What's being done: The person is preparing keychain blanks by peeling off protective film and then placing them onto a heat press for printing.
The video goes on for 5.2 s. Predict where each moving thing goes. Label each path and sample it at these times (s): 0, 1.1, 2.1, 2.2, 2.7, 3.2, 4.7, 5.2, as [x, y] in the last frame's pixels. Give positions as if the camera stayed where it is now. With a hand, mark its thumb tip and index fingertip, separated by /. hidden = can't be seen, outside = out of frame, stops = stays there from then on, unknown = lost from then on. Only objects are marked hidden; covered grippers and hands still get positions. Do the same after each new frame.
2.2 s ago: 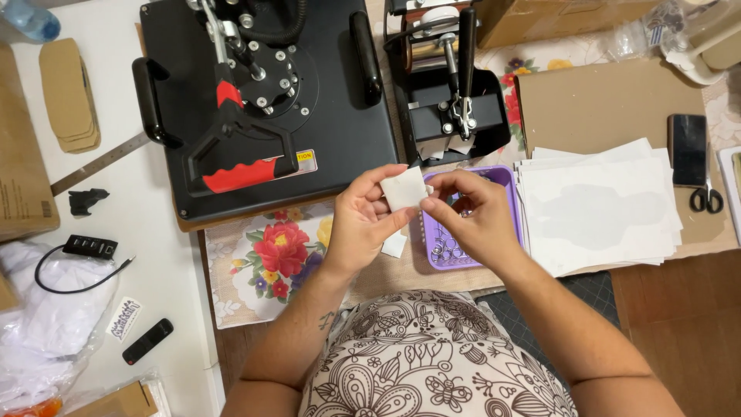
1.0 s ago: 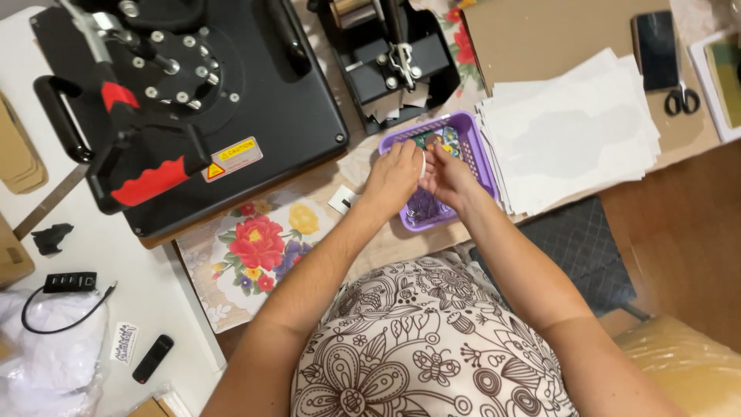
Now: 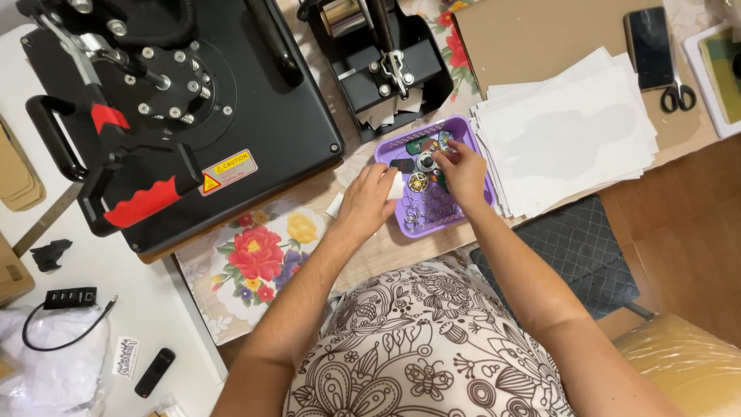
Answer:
folded white transfer paper: [395, 185] [364, 221] [356, 217] [355, 217] hidden hidden hidden hidden
folded white transfer paper: hidden [377, 116] [360, 202] [358, 191] [340, 203] [319, 207] [339, 209] [351, 192]
left hand: [391, 199]/[394, 172] [356, 218]/[353, 209] [354, 204]/[346, 189] [352, 198]/[345, 187] [344, 198]/[344, 186] [324, 208]/[321, 199] [334, 208]/[330, 198] [371, 209]/[340, 166]
right hand: [433, 155]/[447, 140] [385, 104]/[384, 107] [378, 204]/[384, 186] [367, 212]/[372, 193] [351, 196]/[349, 173] [342, 195]/[339, 196] [363, 188]/[363, 198] [368, 179]/[369, 187]

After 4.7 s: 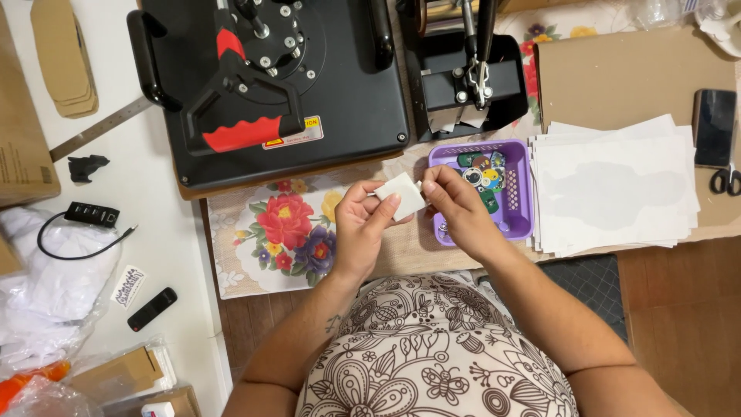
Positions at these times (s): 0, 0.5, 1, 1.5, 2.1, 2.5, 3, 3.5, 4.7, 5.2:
black swing-away heat press head with red lever: [276, 67] [276, 67] [276, 67] [276, 67] [276, 67] [276, 67] [276, 67] [276, 67] [246, 56] [237, 46]
folded white transfer paper: [401, 196] [414, 185] [432, 182] [433, 185] [434, 188] [442, 170] [397, 205] stops
round dark red keychain: hidden hidden hidden [452, 187] [481, 164] stops
left hand: [395, 194]/[390, 184] [427, 205]/[413, 156] [424, 192]/[436, 165] [447, 172]/[454, 165] [432, 200]/[441, 165] [456, 202]/[443, 152] [408, 211]/[394, 178] [352, 203]/[340, 198] [285, 148]/[270, 113] [169, 48]/[112, 17]
right hand: [427, 183]/[423, 193] [432, 176]/[429, 184] [461, 165]/[435, 173] [466, 170]/[443, 173] [491, 176]/[482, 186] [453, 173]/[449, 178] [450, 117]/[456, 111] [431, 174]/[427, 169] [279, 197]/[276, 157] [226, 175]/[240, 131]

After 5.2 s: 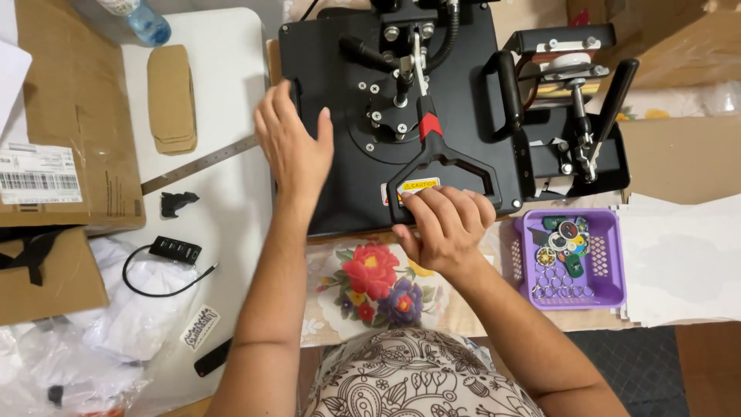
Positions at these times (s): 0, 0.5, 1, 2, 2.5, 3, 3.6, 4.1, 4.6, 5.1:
black swing-away heat press head with red lever: [391, 116] [390, 114] [393, 112] [397, 111] [397, 110] [391, 107] [333, 95] [270, 42] [266, 42] [260, 61]
left hand: [321, 112]/[286, 85] [312, 108]/[276, 72] [300, 117]/[277, 78] [292, 114]/[270, 67] [293, 111]/[268, 67] [314, 178]/[304, 167] [297, 231]/[302, 225] [213, 285]/[210, 278] [209, 298]/[211, 292] [258, 161]/[257, 160]
right hand: [398, 238]/[406, 197] [398, 230]/[409, 195] [398, 224]/[414, 172] outside outside [498, 86]/[525, 81] [385, 142]/[418, 124] [197, 114]/[275, 113] [156, 57]/[225, 63] [470, 131]/[472, 126]

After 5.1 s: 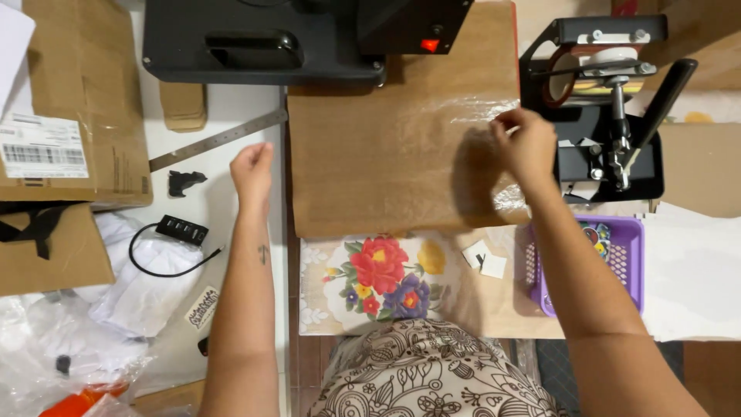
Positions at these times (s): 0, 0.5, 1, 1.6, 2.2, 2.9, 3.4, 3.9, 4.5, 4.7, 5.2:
brown Teflon sheet: [405, 130] [413, 122] [413, 121] [412, 124] [425, 155] outside [498, 348] [474, 327] [427, 311] [415, 277] [414, 259]
left hand: [269, 144]/[268, 143] [292, 119]/[290, 120] [292, 117]/[291, 117] [293, 116]/[293, 116] [277, 115]/[276, 113] [247, 253]/[240, 254] [283, 282]/[276, 275] [281, 288]/[276, 282] [299, 258]/[291, 256] [313, 233]/[304, 231] [284, 244]/[277, 237]
right hand: [494, 126]/[497, 120] [519, 104]/[523, 99] [520, 97]/[525, 97] [522, 97]/[525, 99] [570, 60]/[574, 70] outside [623, 243]/[623, 247] [617, 248]/[615, 252] [539, 242]/[544, 244] [517, 212]/[527, 213] [405, 146]/[400, 105]

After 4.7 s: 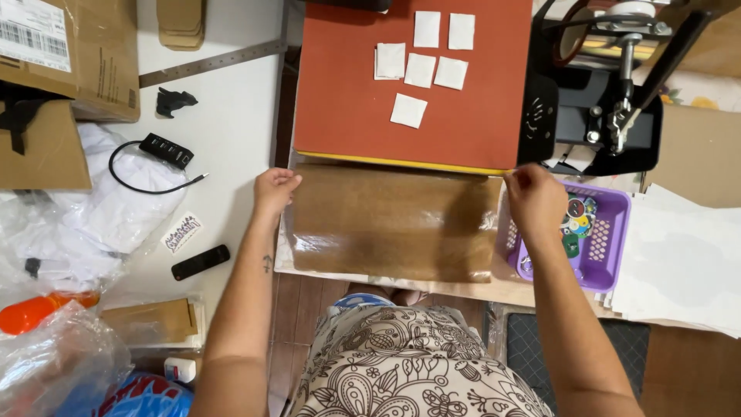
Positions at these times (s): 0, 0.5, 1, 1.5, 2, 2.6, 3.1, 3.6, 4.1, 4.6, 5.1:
white paper-wrapped keychain blank: [391, 59] [391, 57] [394, 51] [395, 24] stops
white paper-wrapped keychain blank: [450, 73] [450, 73] [450, 73] [450, 73] [450, 73] [450, 73] [450, 73] [450, 73] [450, 73] [452, 74] [458, 54]
left hand: [300, 177]/[291, 174] [268, 180]/[261, 173] [263, 175]/[259, 168] [259, 168]/[255, 161] [261, 170]/[257, 163] [270, 174]/[263, 164] [271, 174]/[270, 168] [272, 176]/[272, 170] [276, 178]/[273, 169] [277, 176]/[278, 171] [277, 179]/[278, 174]
right hand: [507, 175]/[517, 177] [403, 89]/[403, 41] [405, 77]/[410, 31] [395, 68]/[405, 44] [396, 84]/[410, 55] [393, 69]/[398, 77] [437, 68]/[443, 64] [443, 63]/[447, 71] [432, 93]/[437, 96] [475, 67]/[475, 71] [484, 52]/[486, 56]

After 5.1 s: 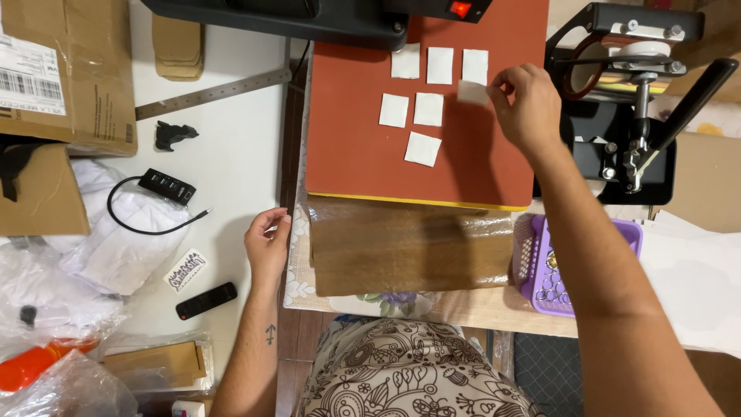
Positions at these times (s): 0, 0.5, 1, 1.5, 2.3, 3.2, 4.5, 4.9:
white paper-wrapped keychain blank: [472, 94] [468, 116] stops
left hand: [285, 218]/[285, 212] [292, 219]/[289, 211] [302, 214]/[301, 207] [295, 215]/[294, 209] [292, 217]/[290, 211] [281, 220]/[282, 214] stops
right hand: [497, 89]/[498, 92] [485, 130]/[488, 136] [444, 144]/[447, 139] [443, 143]/[447, 137] [451, 159]/[454, 159] [488, 56]/[502, 59] [477, 54]/[474, 54] [455, 53]/[462, 64]

